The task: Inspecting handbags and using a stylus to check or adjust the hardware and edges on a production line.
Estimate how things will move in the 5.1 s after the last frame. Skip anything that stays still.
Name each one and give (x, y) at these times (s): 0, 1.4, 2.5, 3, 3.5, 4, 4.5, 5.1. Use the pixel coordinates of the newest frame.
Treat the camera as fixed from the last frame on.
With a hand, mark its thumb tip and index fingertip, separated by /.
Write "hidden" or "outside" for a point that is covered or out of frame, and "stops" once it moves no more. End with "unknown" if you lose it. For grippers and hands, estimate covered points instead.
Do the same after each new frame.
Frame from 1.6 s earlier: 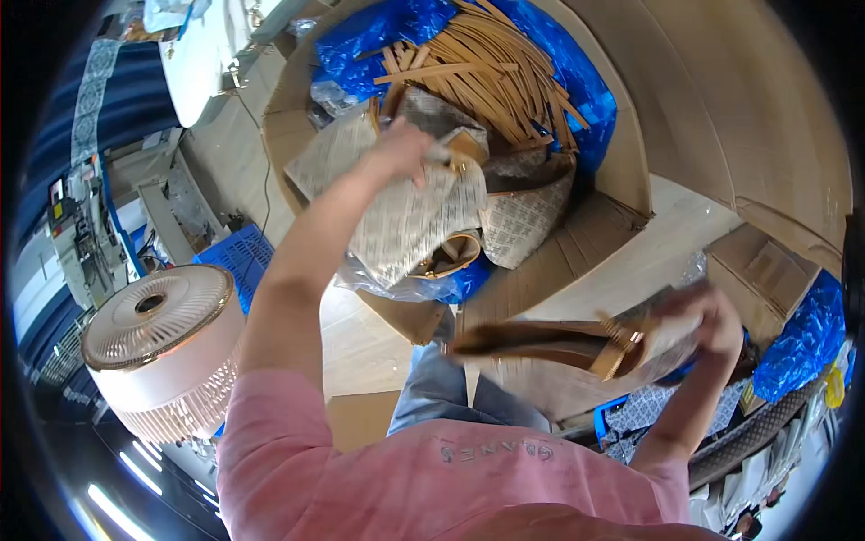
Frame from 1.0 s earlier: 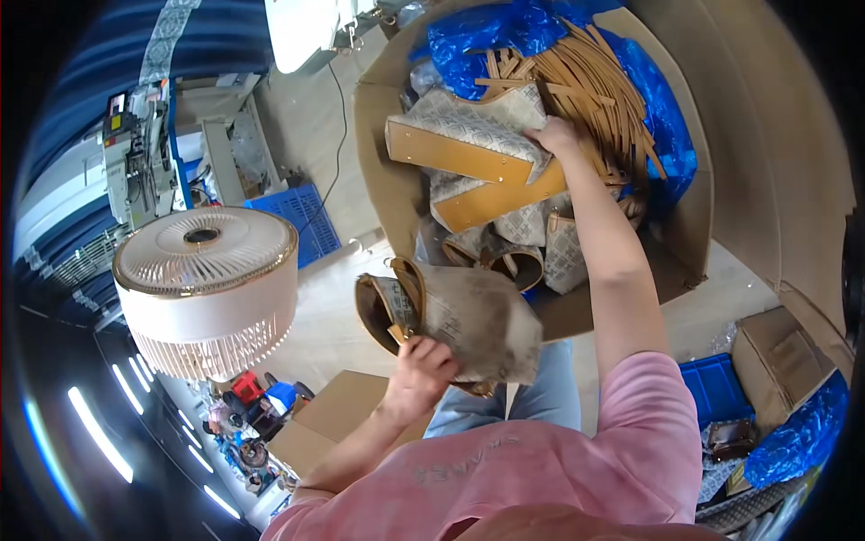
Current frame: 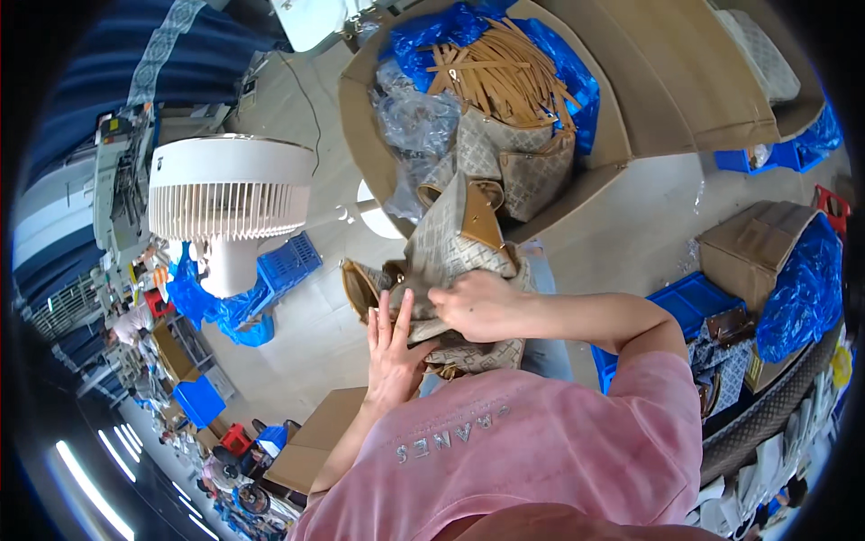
bunch of beige patterned handbags: (453, 291) (451, 427) (452, 416) (441, 415) (420, 400) (432, 405) (441, 401) (423, 422)
bunch of beige patterned handbags: (507, 169) (486, 171) (488, 175) (411, 131) (502, 169) (507, 171) (512, 168) (450, 127)
left hand: (419, 360)/(430, 344) (442, 462)/(441, 465) (448, 443)/(451, 447) (435, 443)/(434, 450) (414, 433)/(412, 439) (431, 433)/(427, 438) (445, 428)/(430, 438) (428, 433)/(432, 440)
right hand: (458, 313)/(458, 308) (472, 113)/(483, 115) (465, 177)/(479, 167) (480, 113)/(479, 107) (500, 179)/(506, 178) (504, 171)/(511, 168) (509, 181)/(521, 175) (439, 201)/(446, 195)

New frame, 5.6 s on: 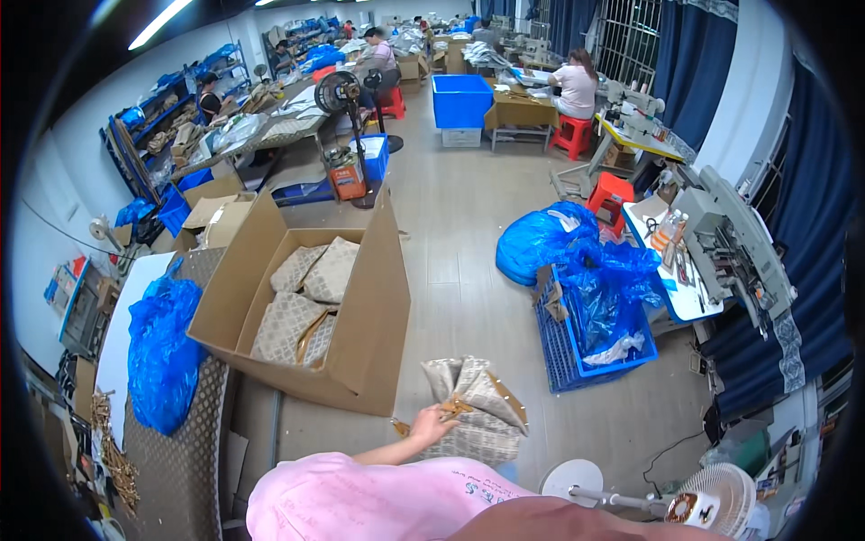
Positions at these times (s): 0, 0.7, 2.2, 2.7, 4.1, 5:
bunch of beige patterned handbags: (473, 413) (496, 235) (326, 204) (279, 198) (174, 231) (127, 281)
bunch of beige patterned handbags: hidden hidden (327, 153) (272, 152) (166, 177) (109, 261)
left hand: (460, 422)/(447, 414) (481, 231)/(469, 236) (325, 171)/(331, 179) (275, 168)/(278, 174) (166, 215)/(171, 217) (122, 262)/(127, 261)
right hand: (532, 451)/(538, 451) (524, 275)/(528, 277) (346, 137)/(340, 139) (271, 145)/(266, 146) (165, 177)/(163, 178) (105, 252)/(103, 252)

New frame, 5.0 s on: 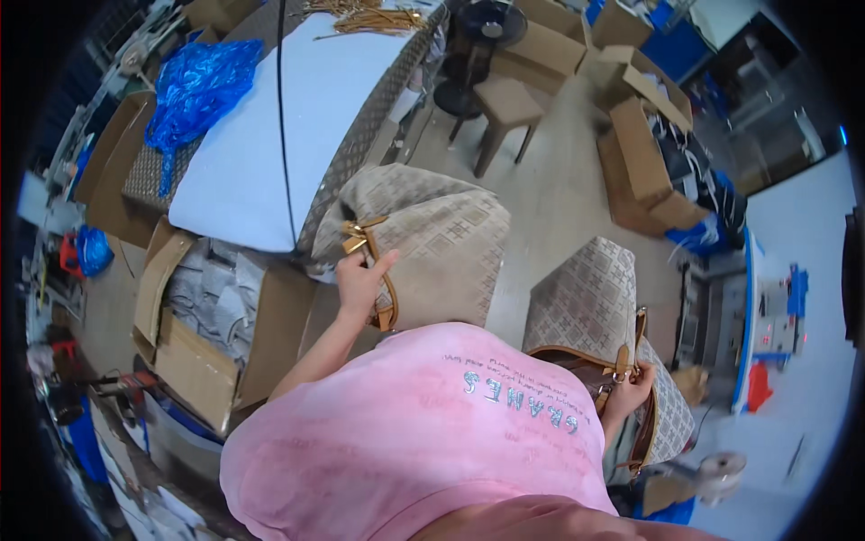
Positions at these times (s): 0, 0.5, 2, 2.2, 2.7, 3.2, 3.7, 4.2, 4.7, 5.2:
bunch of beige patterned handbags: (426, 246) (423, 113) (260, 79) (288, 82) stops
bunch of beige patterned handbags: (601, 345) (611, 194) (315, 33) stops
brown plastic stool: (500, 119) (500, 119) hidden hidden (495, 136) (489, 144) hidden hidden hidden hidden
left hand: (396, 253)/(381, 270) (384, 96)/(381, 100) (253, 72)/(229, 66) (230, 86)/(205, 89) (329, 184)/(322, 194) (380, 164)/(379, 171) (397, 178)/(399, 184) (412, 168)/(414, 173) (414, 167)/(414, 169) (414, 157)/(414, 160)
right hand: (627, 366)/(633, 364) (645, 214)/(651, 206) (318, 33)/(312, 31) (386, 56)/(386, 64) (472, 165)/(472, 169) (466, 170)/(467, 172) (443, 159)/(445, 160) (412, 46)/(406, 52) (397, 10)/(394, 7) (395, 9)/(395, 6)

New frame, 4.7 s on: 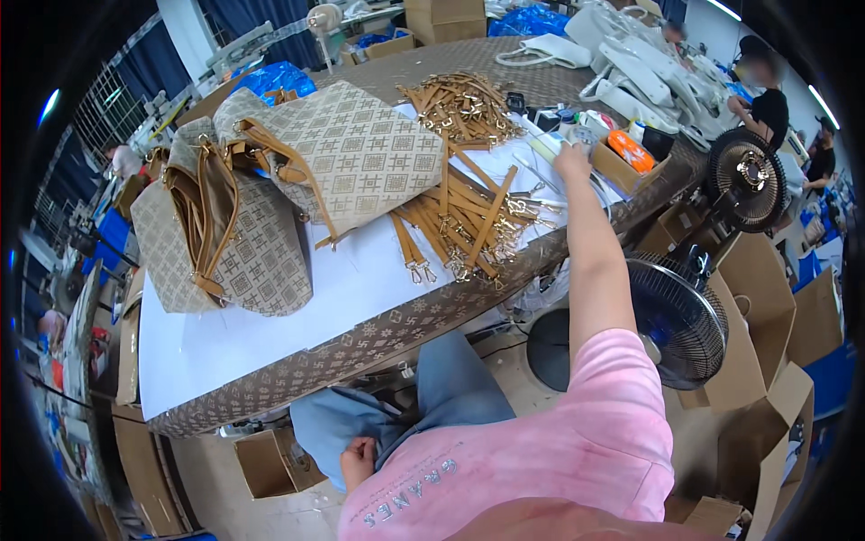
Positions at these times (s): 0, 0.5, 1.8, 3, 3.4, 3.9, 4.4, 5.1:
beige patterned handbag with tan trim: (351, 156) (351, 156) (351, 156) (342, 148) (300, 277) (352, 407) (330, 399) (332, 394)
corded silver stylus with white grip: (535, 173) (535, 173) (337, 375) (561, 193) (685, 194) (383, 164) (290, 297) (278, 327)
left hand: (370, 442)/(371, 442) (378, 433)/(379, 434) (329, 377)/(346, 367) (307, 154)/(314, 156) (125, 298)/(131, 293) (279, 413)/(273, 412) (246, 400)/(248, 387) (264, 390)/(246, 384)
right hand: (562, 155)/(563, 145) (560, 152)/(566, 144) (358, 394)/(353, 392) (583, 260)/(528, 235) (714, 301)/(703, 198) (374, 204)/(340, 216) (258, 313)/(253, 310) (253, 353)/(259, 351)

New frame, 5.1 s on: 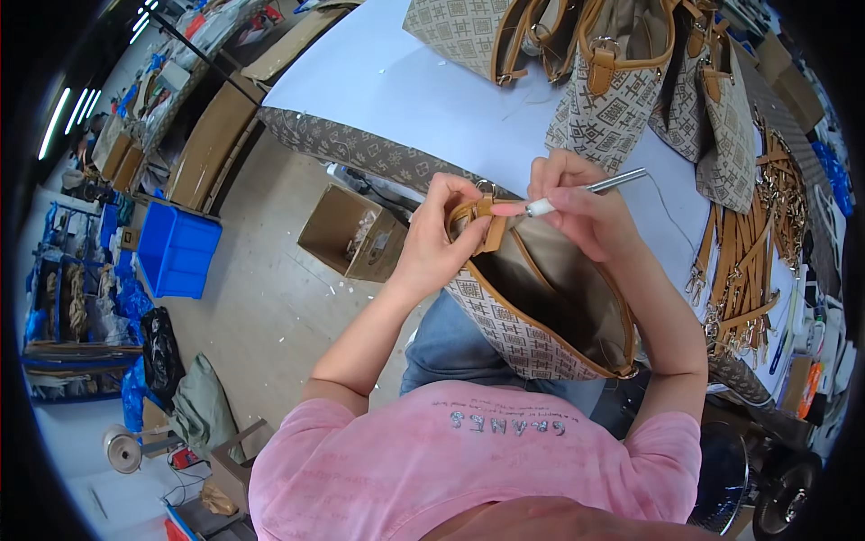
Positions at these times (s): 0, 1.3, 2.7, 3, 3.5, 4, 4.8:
beige patterned handbag with tan trim: (541, 295) (543, 297) (545, 298) (478, 286) (430, 307) (450, 290) (463, 299)
corded silver stylus with white grip: (584, 192) (578, 210) (578, 203) (637, 283) (528, 326) (555, 353) (550, 349)
left hand: (484, 219)/(469, 192) (491, 231)/(501, 224) (482, 228)/(489, 221) (424, 150)/(401, 125) (412, 227)/(398, 187) (455, 353)/(451, 347) (493, 382)/(494, 361)
right hand: (555, 196)/(555, 196) (531, 208)/(542, 207) (528, 203)/(538, 203) (571, 312)/(564, 256) (488, 351)/(503, 323) (511, 353)/(524, 347) (520, 359)/(535, 345)

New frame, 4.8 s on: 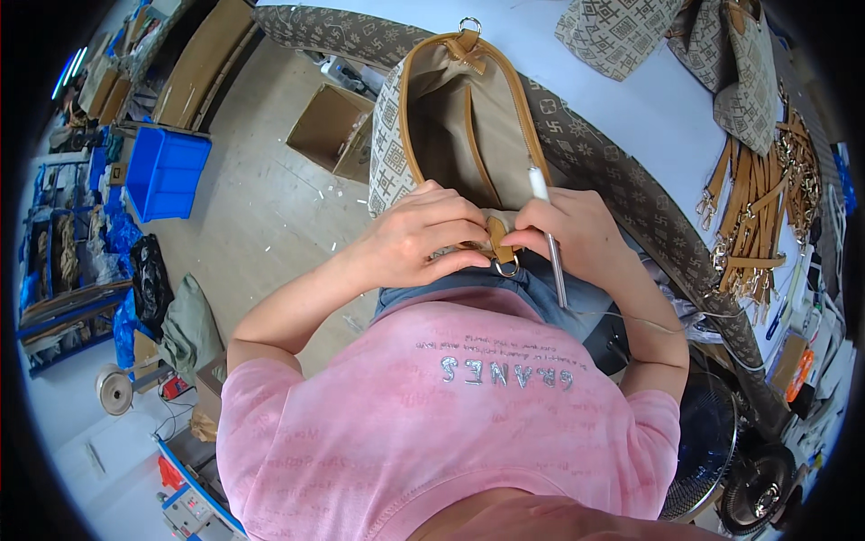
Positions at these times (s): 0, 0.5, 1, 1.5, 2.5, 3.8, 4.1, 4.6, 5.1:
beige patterned handbag with tan trim: (453, 149) (457, 149) (461, 148) (459, 145) (460, 145) (571, 246) (562, 241) (559, 235) hidden
corded silver stylus with white grip: (549, 235) (559, 237) (624, 237) (590, 254) (579, 271) (673, 234) (639, 240) (621, 246) (615, 248)
left hand: (482, 266)/(485, 239) (485, 264)/(485, 240) (485, 251)/(481, 243) (485, 245)/(475, 232) (488, 243)/(472, 226) (543, 192)/(561, 181) (541, 179)/(552, 172) (554, 169)/(561, 161) unknown
right hand: (514, 244)/(532, 229) (514, 248)/(530, 227) (623, 211)/(571, 234) (525, 253)/(533, 251) (514, 263)/(528, 255) (635, 211)/(634, 211) (583, 217)/(596, 214) (568, 214)/(583, 210) (564, 214)/(579, 207)

